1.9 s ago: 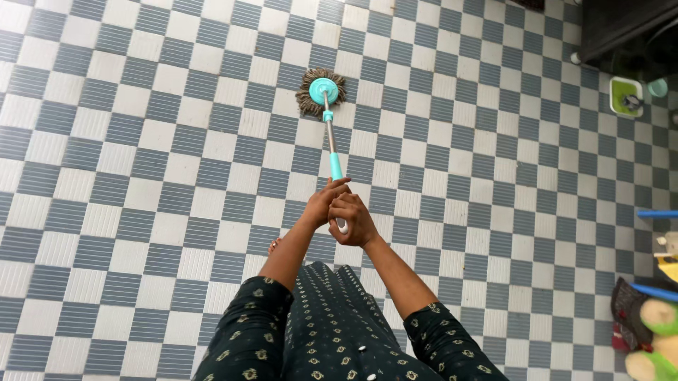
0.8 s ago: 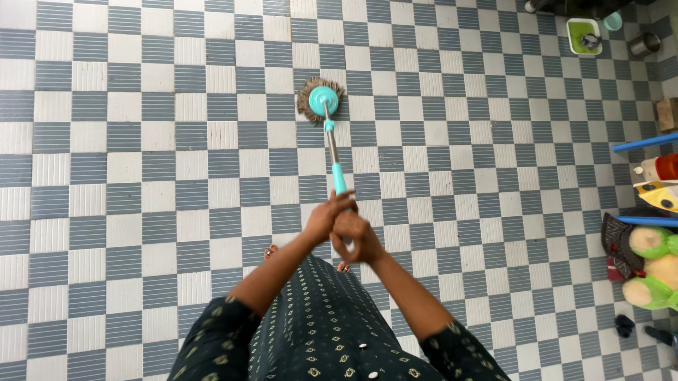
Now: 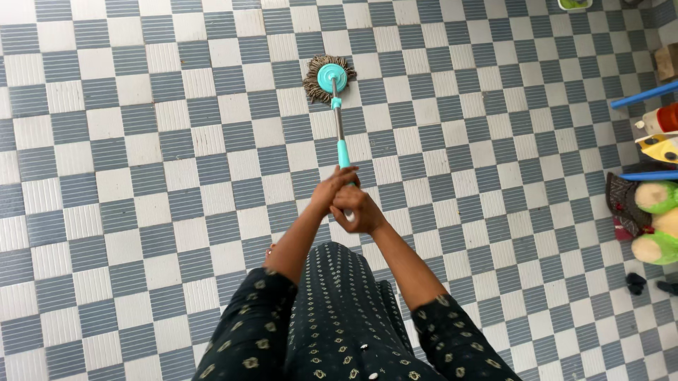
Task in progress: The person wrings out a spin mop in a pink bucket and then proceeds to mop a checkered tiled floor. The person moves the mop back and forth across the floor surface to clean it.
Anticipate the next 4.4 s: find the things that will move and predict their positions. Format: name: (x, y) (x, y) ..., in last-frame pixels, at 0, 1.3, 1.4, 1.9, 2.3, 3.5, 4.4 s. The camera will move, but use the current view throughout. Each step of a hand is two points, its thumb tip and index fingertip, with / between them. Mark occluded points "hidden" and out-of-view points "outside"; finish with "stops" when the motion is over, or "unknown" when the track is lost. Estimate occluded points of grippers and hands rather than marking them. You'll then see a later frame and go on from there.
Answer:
turquoise spin mop: (340, 135) (386, 191) (390, 167) (414, 173) (424, 173) (362, 165) (303, 191)
left hand: (351, 191)/(356, 186) (391, 252)/(400, 246) (395, 226)/(404, 216) (418, 229)/(428, 224) (417, 232)/(428, 225) (374, 214)/(378, 205) (333, 234)/(334, 225)
right hand: (333, 209)/(337, 211) (388, 280)/(396, 282) (396, 244)/(402, 248) (418, 251)/(424, 256) (425, 253)/(432, 257) (372, 241)/(374, 240) (317, 275)/(322, 273)

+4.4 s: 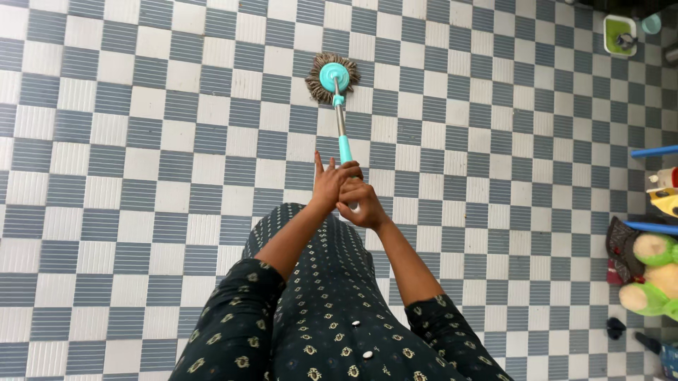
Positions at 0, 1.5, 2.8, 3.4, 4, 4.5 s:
turquoise spin mop: (342, 131) (288, 190) (228, 163) (212, 215) (206, 234) (157, 200)
left hand: (357, 185)/(359, 178) (322, 239)/(328, 223) (277, 194)/(281, 190) (277, 240)/(275, 227) (280, 253)/(275, 237) (226, 214)/(224, 203)
right hand: (340, 208)/(345, 208) (308, 266)/(310, 269) (266, 227)/(262, 216) (265, 270)/(260, 266) (268, 290)/(261, 285) (216, 250)/(204, 240)

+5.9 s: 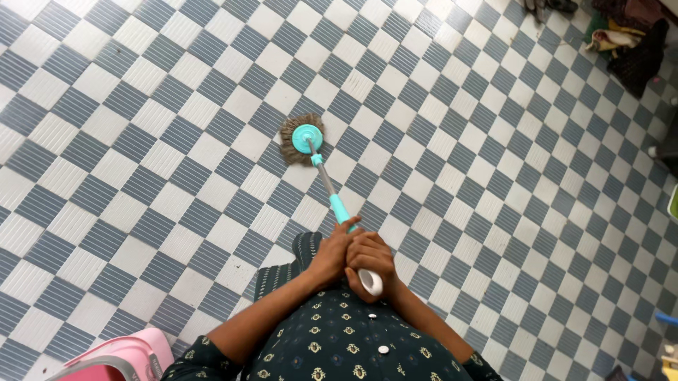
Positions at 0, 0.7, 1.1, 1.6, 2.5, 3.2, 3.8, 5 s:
turquoise spin mop: (331, 190) (346, 160) (376, 194) (395, 183) (446, 207) (478, 198) (499, 254) (528, 244)
left hand: (359, 243)/(363, 229) (356, 221)/(363, 211) (376, 256)/(387, 245) (387, 242)/(392, 235) (422, 263)/(436, 254) (449, 243)/(461, 236) (465, 304)/(478, 296) (485, 280)/(497, 278)
right hand: (348, 265)/(354, 267) (347, 233)/(348, 230) (373, 263)/(375, 265) (379, 251)/(381, 249) (425, 268)/(428, 270) (456, 246)/(457, 248) (480, 314)/(486, 319) (499, 289)/(499, 292)

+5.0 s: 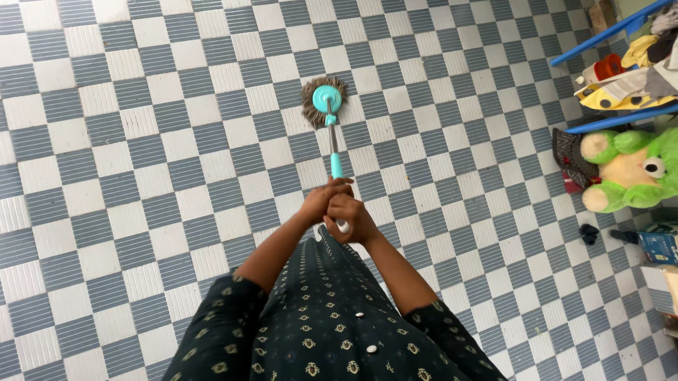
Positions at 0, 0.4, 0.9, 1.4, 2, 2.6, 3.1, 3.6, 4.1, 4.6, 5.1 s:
turquoise spin mop: (334, 149) (348, 163) (368, 137) (382, 177) (399, 153) (413, 172) (403, 188) (396, 160) (360, 196) (337, 157) (293, 225)
left hand: (342, 204)/(351, 193) (351, 219)/(362, 204) (364, 190)/(373, 176) (376, 233)/(386, 223) (388, 210)/(395, 205) (397, 226)/(405, 219) (391, 244)/(405, 240) (393, 212)/(400, 201) (366, 262)/(382, 249) (342, 211)/(350, 206) (323, 283)/(329, 266)
right hand: (327, 219)/(332, 221) (338, 231)/(344, 233) (352, 196)/(359, 199) (363, 243)/(369, 246) (378, 214)/(381, 217) (398, 225)/(400, 232) (390, 266)/(399, 270) (392, 223)/(396, 226) (368, 296)/(375, 294) (330, 238)/(336, 236) (311, 328)/(319, 324)

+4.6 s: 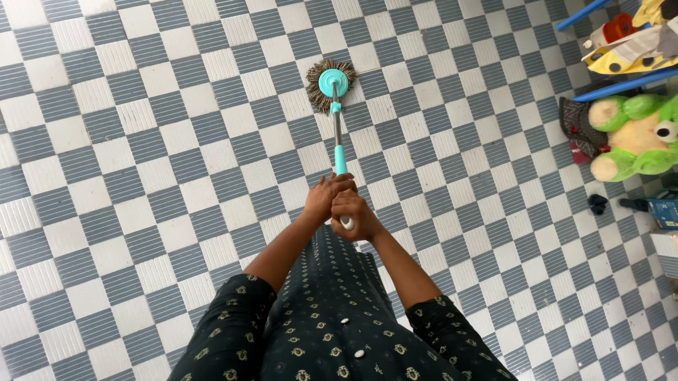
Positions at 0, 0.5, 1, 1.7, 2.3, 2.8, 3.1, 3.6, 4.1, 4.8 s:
turquoise spin mop: (338, 142) (297, 213) (272, 172) (238, 204) (208, 266) (181, 222) (167, 269) (137, 287) (150, 297) (116, 292)
left hand: (346, 197)/(354, 191) (330, 268)/(336, 251) (300, 228)/(307, 216) (293, 234)/(292, 221) (278, 289)/(274, 275) (247, 242)/(248, 239) (241, 283)/(242, 272) (221, 269)/(201, 256) (238, 291)/(233, 289) (202, 277)/(197, 277)
right hand: (335, 223)/(341, 222) (321, 312)/(329, 308) (285, 261)/(290, 257) (279, 282)/(281, 278) (269, 350)/(272, 343) (235, 289)/(239, 286) (236, 344)/(237, 337) (187, 343)/(194, 332) (227, 350)/(224, 350) (187, 331)/(184, 329)

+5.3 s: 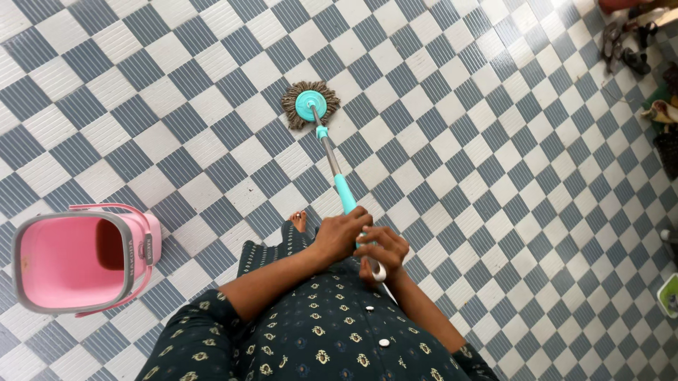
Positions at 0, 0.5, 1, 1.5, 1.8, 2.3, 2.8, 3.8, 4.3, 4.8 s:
turquoise spin mop: (336, 171) (318, 119) (295, 161) (274, 140) (277, 190) (259, 142) (302, 177) (348, 187) (363, 237) (393, 212)
left hand: (362, 235)/(365, 224) (343, 169)/(344, 166) (337, 201)/(339, 197) (317, 182)/(315, 178) (324, 231)/(326, 224) (298, 188)/(294, 164) (336, 234)/(339, 216) (356, 234)/(363, 225) (357, 291)/(362, 285) (375, 258)/(380, 254)
right hand: (363, 252)/(360, 250) (335, 195)/(334, 185) (334, 229)/(331, 228) (309, 211)/(306, 207) (321, 268)/(323, 265) (292, 218)/(291, 214) (315, 252)/(314, 256) (341, 261)/(346, 263) (338, 326)/(345, 328) (361, 280)/(365, 282)

